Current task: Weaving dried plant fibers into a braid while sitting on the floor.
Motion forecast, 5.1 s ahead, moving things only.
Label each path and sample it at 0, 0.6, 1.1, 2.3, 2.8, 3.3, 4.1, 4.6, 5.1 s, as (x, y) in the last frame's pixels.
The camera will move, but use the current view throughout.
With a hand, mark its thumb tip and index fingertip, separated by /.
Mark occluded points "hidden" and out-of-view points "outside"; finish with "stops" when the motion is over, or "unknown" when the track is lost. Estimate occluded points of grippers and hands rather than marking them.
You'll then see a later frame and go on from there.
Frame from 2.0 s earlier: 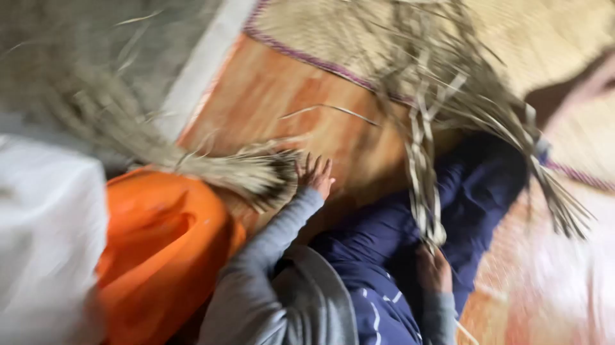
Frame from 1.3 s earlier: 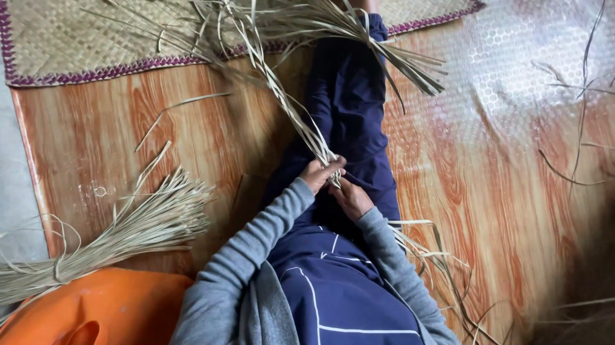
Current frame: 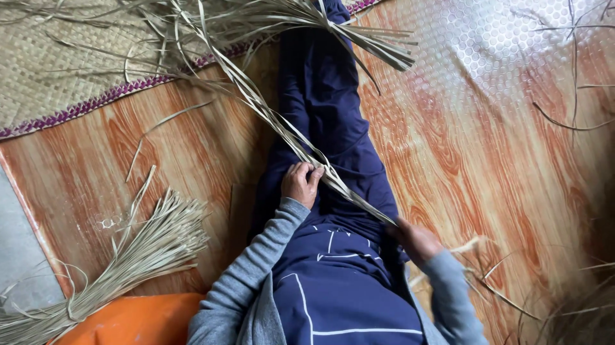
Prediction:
partly woven fiber braid: (327, 174) (321, 168) (317, 165) (324, 171) stops
loosely tied bundle of fiber strips: (303, 14) (303, 14) (303, 14) (281, 35) (274, 25) (275, 21) (313, 33) stops
single dried fiber strip: hidden hidden (366, 77) (380, 130) (432, 148) (481, 166) (338, 181) (279, 179) (314, 175)
left hand: (323, 168)/(314, 171) (327, 172)/(319, 172) (319, 167)/(310, 173) (335, 58)/(339, 64) (337, 44)/(335, 46) (331, 47)/(326, 41) (228, 161)/(232, 166) (159, 173)/(163, 170) (190, 169)/(159, 166)
right hand: (393, 220)/(395, 238) (386, 219)/(389, 188) (383, 94)/(382, 90) (398, 152)/(398, 160) unknown

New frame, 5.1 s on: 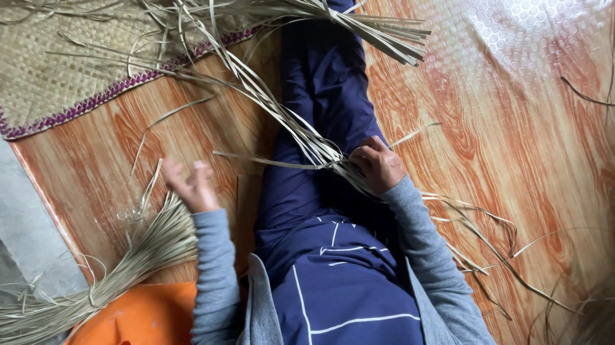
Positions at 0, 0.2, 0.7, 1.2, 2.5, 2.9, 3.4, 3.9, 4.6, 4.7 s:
loosely tied bundle of fiber strips: (307, 10) (307, 10) (307, 10) (307, 10) (307, 10) (307, 10) outside outside outside outside
single dried fiber strip: (322, 166) (322, 168) (328, 161) (329, 160) (378, 129) (427, 114) (427, 80) (426, 80) (420, 76) (415, 78)
left hand: (196, 162)/(165, 160) (300, 166)/(301, 154) (328, 162)/(327, 159) (330, 163)/(331, 162) (282, 113)/(279, 113) (364, 85)/(357, 81) (321, 27)/(321, 24) (333, 23)/(325, 28) (321, 16)/(322, 19) (315, 18)/(321, 19)
right hand: (349, 156)/(351, 155) (345, 156)/(350, 152) (341, 152)/(347, 148) (342, 178)/(344, 174) (460, 146)/(470, 150) (367, 96)/(362, 87) (353, 24)/(357, 19) (343, 28)/(354, 31) (334, 23)/(345, 28) (334, 22)/(344, 28)

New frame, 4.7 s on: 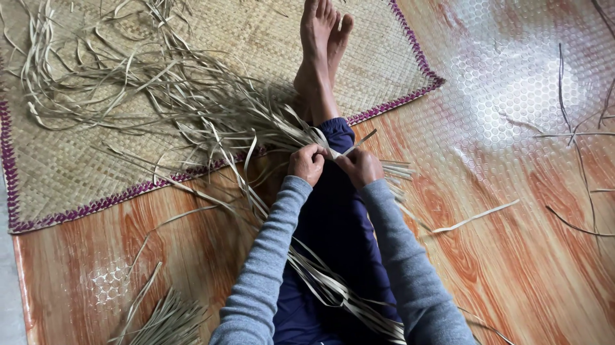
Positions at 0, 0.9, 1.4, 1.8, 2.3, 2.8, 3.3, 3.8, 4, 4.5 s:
single dried fiber strip: (410, 213) (407, 196) (444, 203) (388, 208) (242, 151) (257, 130) (255, 126) (278, 128) (276, 128) hidden
left hand: (321, 153)/(326, 154) (318, 149)/(319, 142) (384, 198)/(384, 195) (369, 222)/(368, 225) (293, 148)/(291, 149) (326, 146)/(322, 149) (325, 145)/(319, 146) (334, 158)/(332, 156) (335, 156)/(334, 154) (332, 155)/(327, 156)
right hand: (337, 159)/(346, 161) (346, 164)/(349, 159) (416, 195)/(417, 194) (379, 205)/(380, 207) (338, 166)/(341, 159) (343, 169)/(347, 161) (342, 170)/(346, 161) (341, 169)/(346, 159) (342, 171)/(346, 160) (374, 182)/(375, 170)

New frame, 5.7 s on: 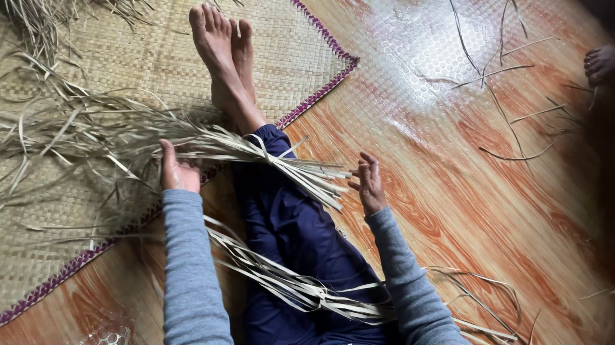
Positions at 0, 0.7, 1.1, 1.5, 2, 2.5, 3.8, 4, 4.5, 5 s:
loosely tied bundle of fiber strips: (238, 149) (238, 149) (232, 154) (239, 158) (243, 161) (244, 161) (249, 180) stops
single dried fiber strip: hidden hidden (327, 161) (326, 160) (399, 176) (479, 262) (460, 280) (456, 320) (450, 306) (409, 287)
left hand: (160, 133)/(166, 134) (114, 219)/(124, 229) (279, 170)/(273, 149) (293, 171)/(286, 149) (293, 172)/(281, 149) (295, 175)/(284, 152) (418, 298)/(426, 281) (451, 329)/(455, 326) outside (339, 289)/(344, 297)
right hand: (364, 162)/(363, 153) (346, 163)/(351, 156) (336, 162)/(338, 160) (338, 158)/(340, 164) (462, 184)/(465, 185) outside (483, 285)/(464, 270) (483, 344)/(465, 324) outside/(446, 332) (476, 276)/(471, 277)

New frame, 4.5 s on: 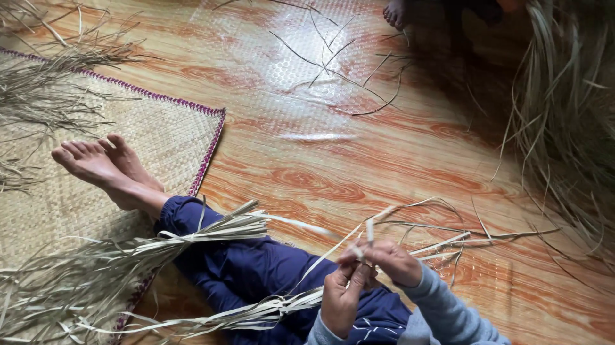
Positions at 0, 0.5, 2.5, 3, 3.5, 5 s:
single dried fiber strip: (341, 240) (318, 246) (296, 244) (272, 273) (245, 281) (240, 340)
left hand: (367, 268)/(372, 277) (261, 283)/(272, 286) unknown
right hand: (369, 251)/(348, 260) (365, 206)/(361, 210) (391, 174)/(410, 159) (295, 301)/(281, 299) (277, 289)/(274, 291) (272, 303)/(273, 296)

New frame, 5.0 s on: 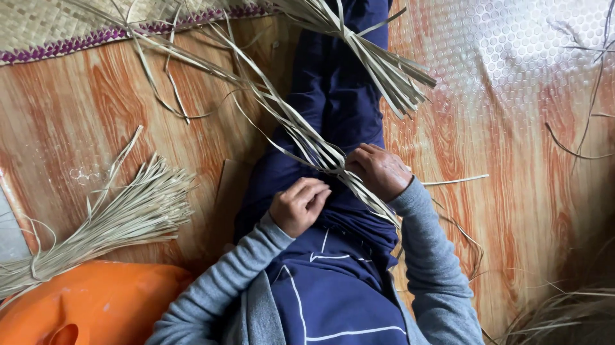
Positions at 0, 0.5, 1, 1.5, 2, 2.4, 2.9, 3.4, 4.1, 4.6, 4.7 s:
single dried fiber strip: (298, 159) (301, 166) (303, 168) stops
left hand: (327, 187)/(329, 184) (329, 174)/(337, 170) (337, 172)/(339, 170) (338, 169)/(338, 167) (336, 167)/(337, 168) (337, 168)/(336, 168) (340, 167)/(338, 169) stops
right hand: (346, 168)/(351, 164) (340, 167)/(348, 163) (336, 166)/(344, 163) (348, 180)/(351, 176) (342, 163)/(343, 160) (347, 183)/(352, 175) (334, 158)/(338, 157) (332, 166)/(334, 158) (348, 180)/(356, 180) (346, 173)/(356, 171) (346, 176)/(358, 171)

